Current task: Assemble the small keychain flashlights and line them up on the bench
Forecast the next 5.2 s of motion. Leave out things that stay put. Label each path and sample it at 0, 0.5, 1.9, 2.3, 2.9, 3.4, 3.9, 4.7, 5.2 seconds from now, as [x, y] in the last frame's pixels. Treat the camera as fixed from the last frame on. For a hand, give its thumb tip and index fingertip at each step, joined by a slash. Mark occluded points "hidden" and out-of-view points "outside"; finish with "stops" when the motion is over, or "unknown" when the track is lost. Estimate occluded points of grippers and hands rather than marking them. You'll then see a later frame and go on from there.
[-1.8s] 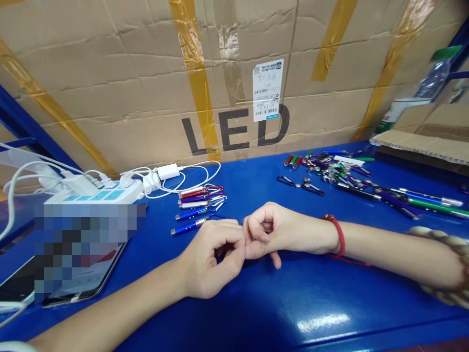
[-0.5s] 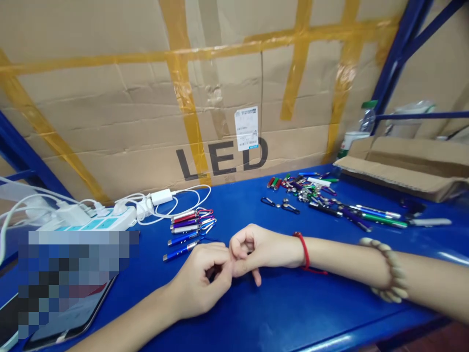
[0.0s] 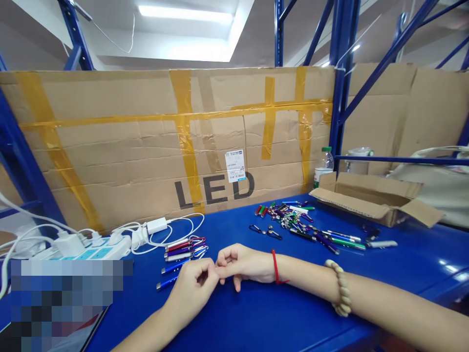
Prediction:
red flashlight barrel: [264, 211] [264, 211] [259, 212] [232, 226] [218, 248] [205, 251] [206, 248] [206, 257] [206, 253]
left hand: [218, 264]/[214, 290] [215, 257]/[206, 280] [217, 271]/[214, 280] [220, 265]/[215, 261] [217, 252]/[211, 253] [216, 251]/[216, 252] [214, 245]/[213, 267] [217, 250]/[215, 267] [218, 251]/[214, 266]
right hand: [214, 277]/[226, 268] [215, 263]/[221, 260] [260, 214]/[256, 214] [232, 219]/[231, 212] [219, 239]/[217, 235] [215, 253]/[208, 252] [222, 256]/[217, 258] [226, 256]/[219, 257] [262, 212]/[259, 212]

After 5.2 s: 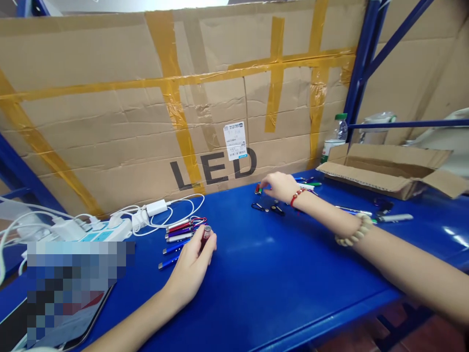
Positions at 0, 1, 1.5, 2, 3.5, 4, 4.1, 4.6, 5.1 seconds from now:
right hand: [264, 190]/[261, 190] [288, 185]/[291, 181] [293, 192]/[293, 188] [292, 193]/[295, 190] [295, 184]/[299, 183] unknown

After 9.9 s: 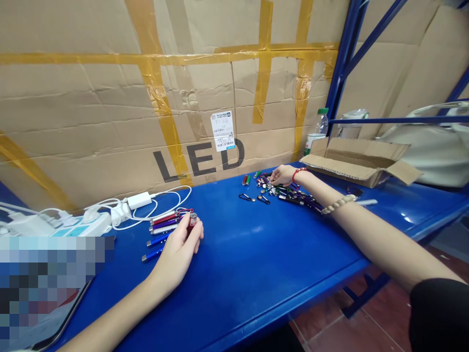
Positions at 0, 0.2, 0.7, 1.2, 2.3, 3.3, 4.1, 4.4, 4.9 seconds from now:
right hand: [269, 182]/[271, 182] [269, 183]/[269, 183] [265, 184]/[266, 183] [267, 183]/[268, 181] [239, 209]/[237, 207] [263, 188]/[262, 186] [259, 187]/[261, 186] [260, 184]/[261, 183] [259, 184]/[261, 180]

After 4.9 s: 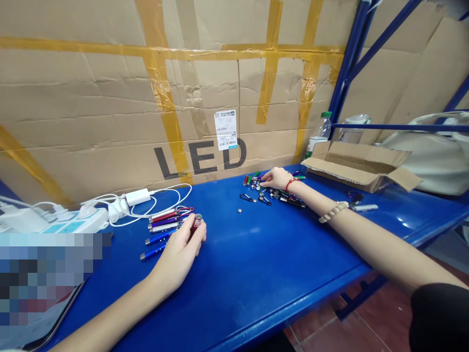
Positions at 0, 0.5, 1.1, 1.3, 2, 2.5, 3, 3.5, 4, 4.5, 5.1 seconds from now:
silver button battery: [240, 210] [240, 210] [240, 210] [240, 210] [240, 210] [240, 210] [240, 210] [240, 210] [240, 210] [216, 216] [216, 214]
left hand: [206, 221]/[204, 236] [205, 221]/[203, 236] [203, 223]/[200, 237] [203, 224]/[199, 238] [202, 226]/[199, 238] [203, 228]/[199, 239] [204, 224]/[203, 237] [207, 223]/[205, 238] [208, 223]/[205, 238] [208, 224]/[206, 240] [211, 228]/[218, 232]
right hand: [260, 184]/[263, 181] [264, 188]/[270, 190] [269, 187]/[272, 189] [268, 186]/[272, 189] [267, 190]/[269, 193] [265, 189]/[269, 192] [265, 186]/[267, 188] [220, 214]/[217, 216] [220, 208]/[215, 209] [216, 218]/[214, 218] [215, 213]/[215, 214]

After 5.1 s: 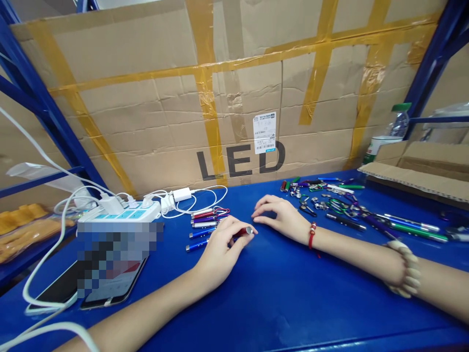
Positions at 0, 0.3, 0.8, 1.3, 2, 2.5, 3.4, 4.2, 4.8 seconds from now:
left hand: [251, 232]/[258, 237] [251, 231]/[250, 242] [249, 232]/[252, 241] [248, 229]/[253, 238] [245, 229]/[240, 243] [249, 228]/[248, 242] [251, 235]/[250, 246] [254, 236]/[259, 248] [247, 232]/[245, 223]
right hand: [253, 217]/[252, 218] [249, 219]/[244, 222] [251, 221]/[246, 224] [258, 220]/[254, 217] [253, 223]/[250, 225] [254, 219]/[253, 220] [250, 232]/[247, 232] [268, 224]/[267, 221] [261, 220]/[257, 220]

